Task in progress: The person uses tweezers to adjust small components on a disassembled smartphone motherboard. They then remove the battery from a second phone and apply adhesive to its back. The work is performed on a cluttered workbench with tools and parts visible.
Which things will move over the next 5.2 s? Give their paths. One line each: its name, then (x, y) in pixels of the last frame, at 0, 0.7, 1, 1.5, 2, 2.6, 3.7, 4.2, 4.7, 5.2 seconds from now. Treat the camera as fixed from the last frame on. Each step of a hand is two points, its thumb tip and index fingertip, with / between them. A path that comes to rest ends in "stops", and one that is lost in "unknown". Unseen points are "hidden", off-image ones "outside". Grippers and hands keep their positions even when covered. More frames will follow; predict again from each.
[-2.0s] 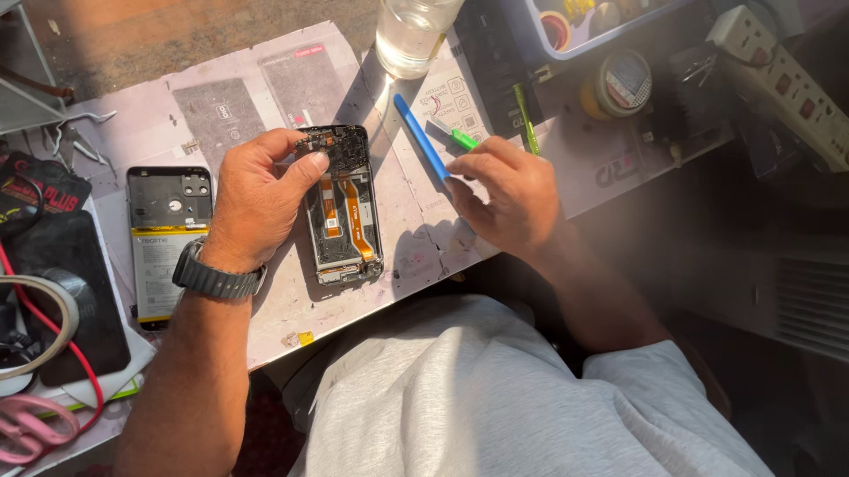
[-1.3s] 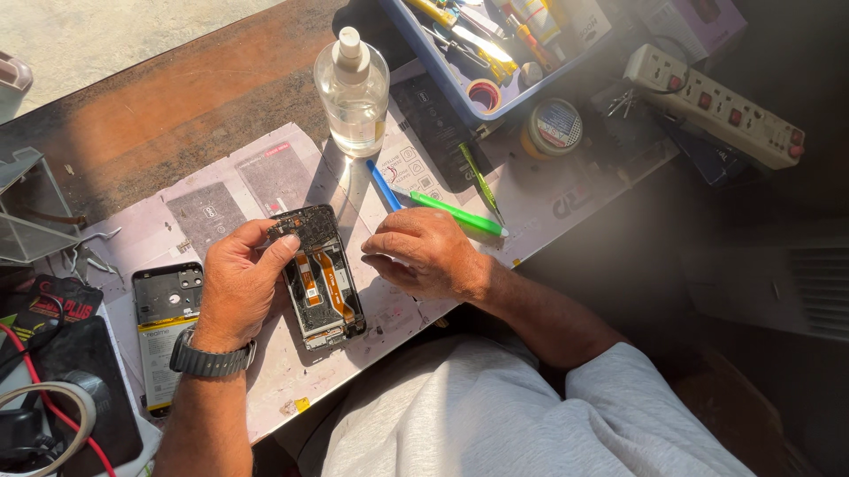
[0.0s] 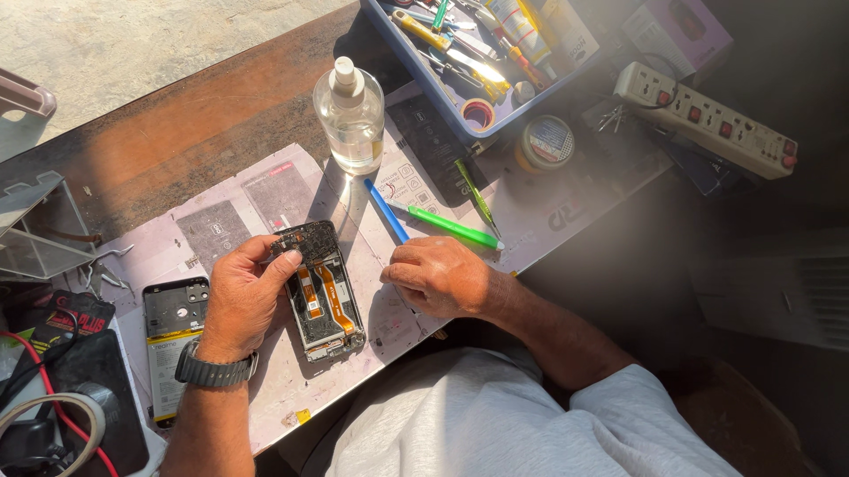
metal tweezers: hidden hidden hidden hidden hidden hidden (494, 101) (377, 243) (393, 204) (389, 205)
left hand: (293, 257)/(300, 246) (284, 252)/(287, 237) (282, 246)/(289, 233) (288, 247)/(295, 236) (284, 249)/(293, 236) (278, 245)/(283, 233) (304, 241)/(305, 243) (299, 238)/(303, 239) (297, 241)/(302, 244) (298, 242)/(300, 252)
right hand: (397, 286)/(388, 279) (411, 309)/(416, 303) (496, 187)/(508, 172) (483, 67)/(483, 49) (520, 66)/(524, 50) (520, 39)/(522, 26) (550, 108)/(507, 94) (369, 249)/(360, 240) (382, 208)/(391, 202) (377, 205)/(383, 201)

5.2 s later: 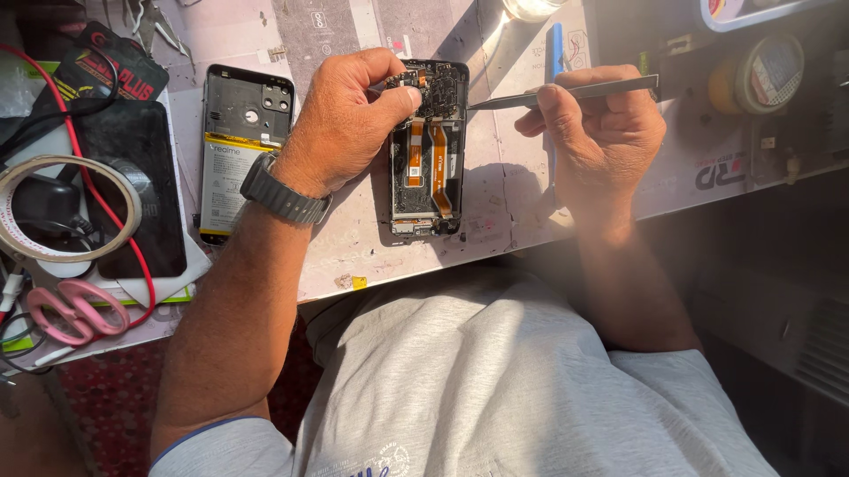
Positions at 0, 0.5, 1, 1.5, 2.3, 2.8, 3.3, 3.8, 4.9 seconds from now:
metal tweezers: (566, 94) (555, 79) (548, 85) (559, 71) (592, 87) (566, 87) (571, 78) (560, 80) (577, 86)
left hand: (418, 94)/(414, 108) (412, 96)/(410, 111) (412, 99)/(410, 113) (413, 98)/(413, 112) (422, 96)/(427, 90) (424, 96)/(434, 60) (417, 89)/(430, 57) (414, 91)/(427, 54) (394, 87)/(426, 51)
right hand: (551, 87)/(561, 84) (535, 74)/(548, 67) (527, 82)/(545, 69) (549, 68)/(561, 62) (582, 80)/(593, 79) (551, 82)/(567, 79) (562, 74)/(574, 69) (550, 74)/(562, 68) (567, 78)/(579, 76)

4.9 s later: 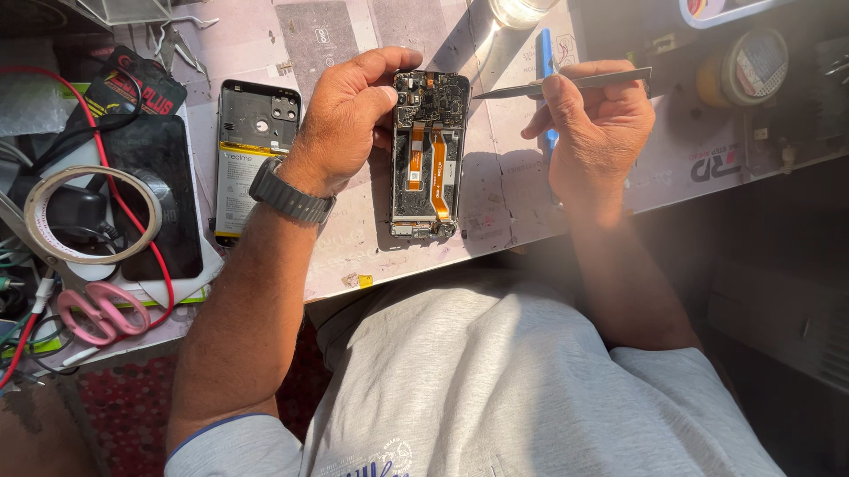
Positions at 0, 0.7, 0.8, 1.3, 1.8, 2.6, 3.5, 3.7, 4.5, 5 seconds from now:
metal tweezers: (564, 85) (549, 16) (561, 23) (565, 39) (549, 55) (544, 66) (547, 70) (546, 70) (547, 70) (553, 86)
left hand: (391, 94)/(420, 60) (387, 91)/(416, 60) (386, 91)/(415, 60) (386, 93)/(415, 62) (389, 94)/(416, 63) (388, 101)/(417, 65) (394, 106)/(418, 64) (406, 111)/(418, 64) stops
right hand: (554, 79)/(566, 76) (554, 14)/(560, 3) (558, 13)/(567, 6) (562, 32)/(568, 27) (543, 49)/(550, 47) (546, 56)/(551, 55) (550, 61)/(555, 60) (549, 60)/(554, 59) (548, 61)/(551, 62) (555, 77)/(564, 73)

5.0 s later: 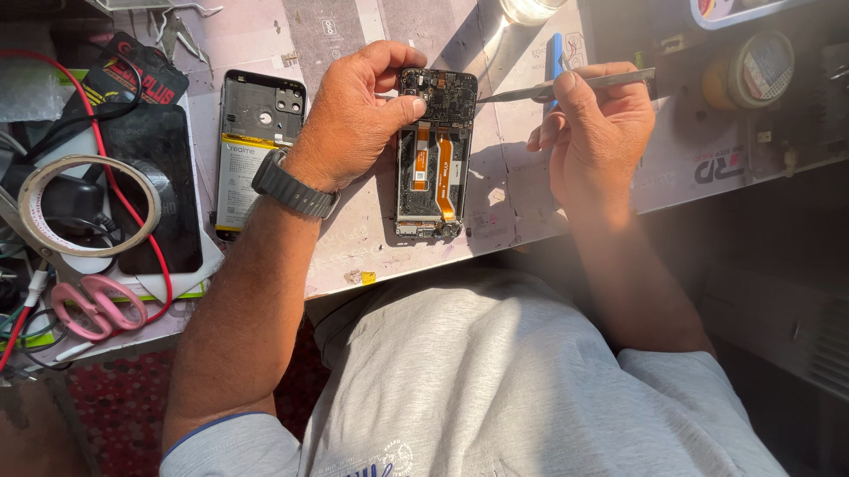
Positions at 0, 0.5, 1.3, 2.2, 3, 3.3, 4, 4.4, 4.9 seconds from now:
metal tweezers: (566, 87) (553, 145) (504, 177) (522, 173) (525, 137) (519, 163) (564, 138) (555, 128) (562, 128)
right hand: (569, 79)/(578, 75) (542, 146)/(564, 136) (496, 190)/(512, 180) (529, 170)/(545, 134) (521, 140)/(537, 131) (508, 169)/(521, 154) (554, 142)/(575, 140) (547, 127)/(566, 123) (555, 125)/(577, 120)

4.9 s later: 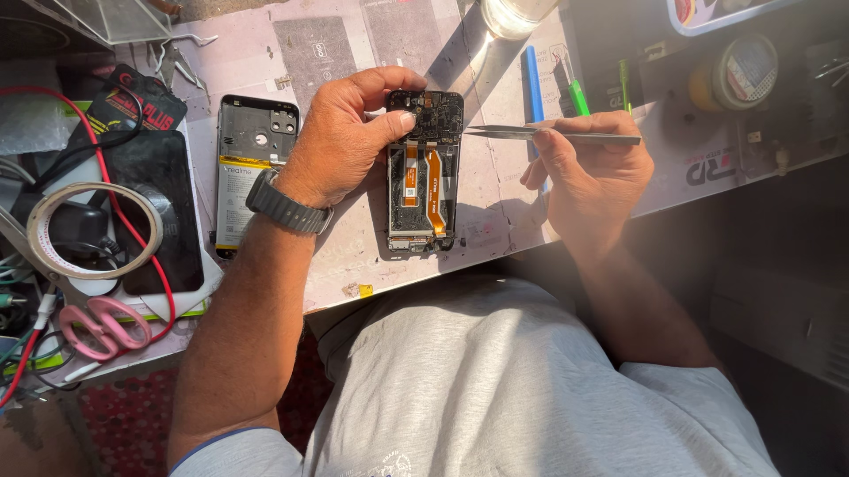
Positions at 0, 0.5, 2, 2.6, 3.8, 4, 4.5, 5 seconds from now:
metal tweezers: (553, 135) (551, 156) (565, 123) (564, 149) (553, 127) (551, 122) (561, 125) (569, 167)
left hand: (408, 119)/(424, 86) (413, 119)/(426, 84) (415, 121)/(427, 83) (410, 120)/(417, 85) (403, 127)/(409, 91) stops
right hand: (545, 133)/(568, 127) (533, 160)/(559, 149) (557, 122)/(570, 119) (548, 155)/(576, 141) (540, 130)/(554, 121) (536, 122)/(550, 118) (548, 123)/(563, 121) (536, 170)/(574, 157)

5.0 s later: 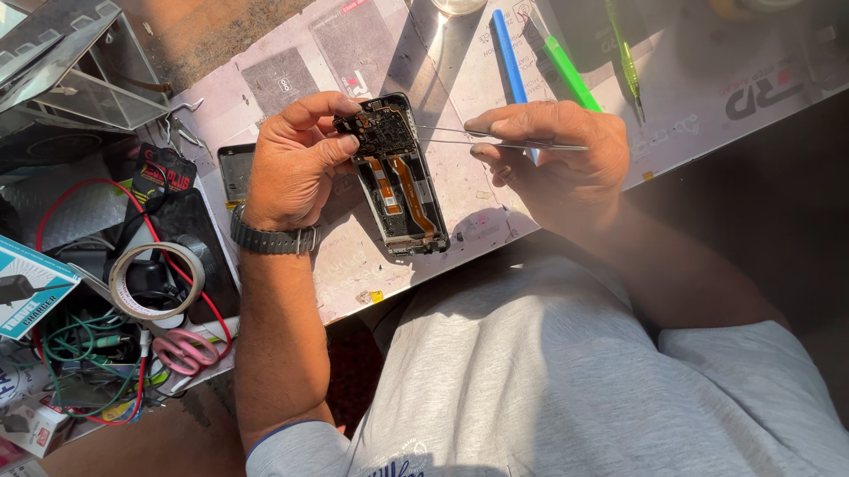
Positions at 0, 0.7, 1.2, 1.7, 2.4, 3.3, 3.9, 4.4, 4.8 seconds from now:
metal tweezers: (508, 140) (497, 128) (471, 120) (490, 105) (498, 96) (487, 160) (475, 151) (479, 160) (474, 160)
left hand: (352, 139)/(349, 106) (352, 143)/(349, 111) (355, 144)/(350, 109) (351, 139)/(348, 106) (353, 135)/(351, 98) (358, 133)/(358, 95) stops
right hand: (480, 150)/(503, 131) (467, 134)/(497, 115) (444, 124)/(470, 104) (469, 105)/(486, 94) (480, 98)/(496, 89) (479, 164)/(496, 147) (466, 158)/(479, 144) (466, 162)/(472, 154) (463, 162)/(472, 153)

